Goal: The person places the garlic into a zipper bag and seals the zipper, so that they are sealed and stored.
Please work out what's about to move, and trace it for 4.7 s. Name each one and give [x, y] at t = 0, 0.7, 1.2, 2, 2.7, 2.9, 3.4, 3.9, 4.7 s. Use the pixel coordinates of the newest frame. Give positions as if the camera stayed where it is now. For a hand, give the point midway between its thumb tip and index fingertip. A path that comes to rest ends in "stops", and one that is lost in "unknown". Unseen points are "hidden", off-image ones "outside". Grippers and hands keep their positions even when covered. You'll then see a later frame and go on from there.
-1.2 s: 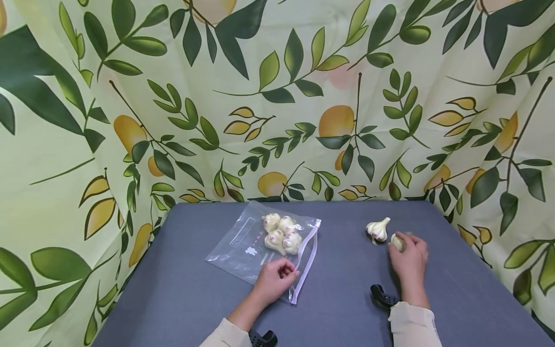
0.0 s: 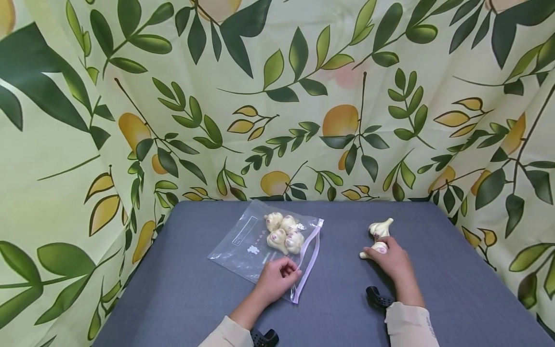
garlic bulb: [378, 250] [364, 246] [351, 245] [324, 243] [313, 248] [314, 250] [310, 252] [300, 254] [283, 250]
right hand: [377, 247] [369, 241] [354, 240] [327, 247] [317, 252] [316, 254] [313, 256] [310, 259] [303, 268]

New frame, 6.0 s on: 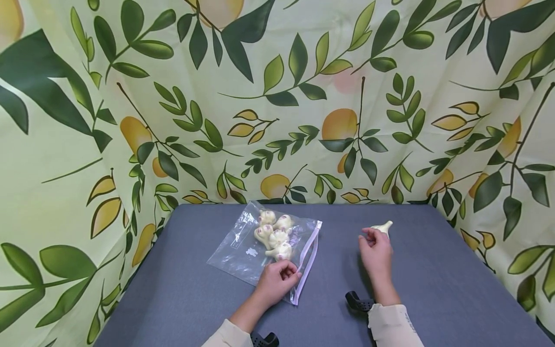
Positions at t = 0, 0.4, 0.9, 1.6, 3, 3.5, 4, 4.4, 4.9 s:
garlic bulb: [380, 230] [378, 233] [377, 232] [375, 237] [350, 247] [343, 246] [328, 252] [316, 252] [308, 250]
right hand: [366, 236] [381, 237] [380, 230] [375, 238] [353, 245] [348, 243] [334, 253] [320, 254] [318, 257]

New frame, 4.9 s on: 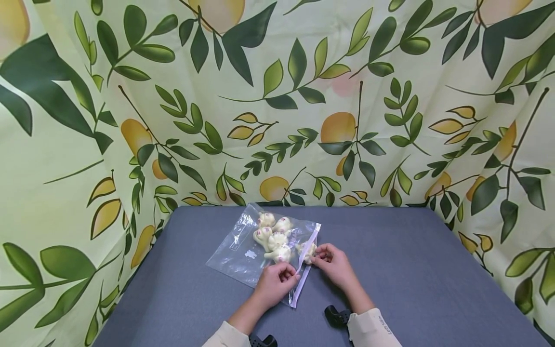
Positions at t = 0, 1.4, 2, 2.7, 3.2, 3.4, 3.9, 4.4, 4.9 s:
clear zipper bag: [265, 254] [264, 255] [263, 256] [262, 256] [261, 255] [261, 255] [264, 254] [267, 261] [271, 266]
garlic bulb: [307, 252] [294, 242] stops
left hand: [300, 281] [301, 283] [301, 284] [303, 279] [299, 281] [301, 282] [301, 290] [312, 304] [320, 295]
right hand: [317, 259] [311, 239] [309, 247] [309, 249] [311, 249] [312, 249] [310, 238] [313, 237] [311, 256]

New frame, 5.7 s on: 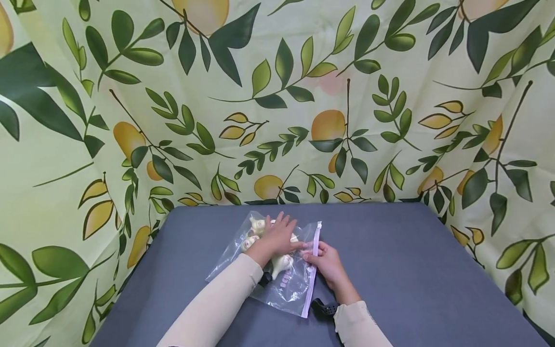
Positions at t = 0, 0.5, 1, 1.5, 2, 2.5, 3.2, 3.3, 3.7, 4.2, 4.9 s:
clear zipper bag: [266, 262] [272, 263] [275, 263] [275, 255] [278, 258] [279, 265] [283, 268] stops
left hand: [304, 233] [313, 219] [323, 228] [308, 210] [312, 218] [305, 228] [315, 224] [317, 220] stops
right hand: [307, 253] [310, 255] [311, 255] [313, 281] [318, 280] [322, 282] [319, 223] [319, 223] [318, 222] [320, 224] [321, 243]

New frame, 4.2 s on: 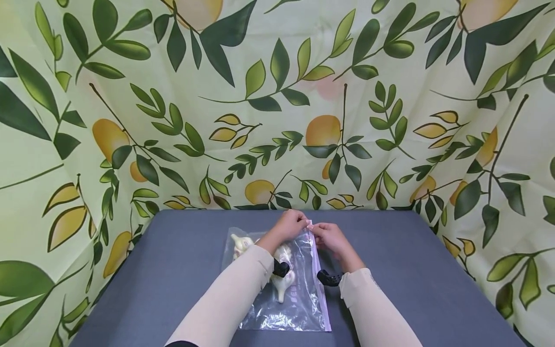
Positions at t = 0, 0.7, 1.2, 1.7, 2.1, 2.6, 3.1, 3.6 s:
left hand: [312, 226] [312, 229] [314, 231] [308, 224] [306, 221] stops
right hand: [312, 232] [313, 252] [314, 254] [317, 268] [318, 266] [322, 272] [323, 282] [329, 299]

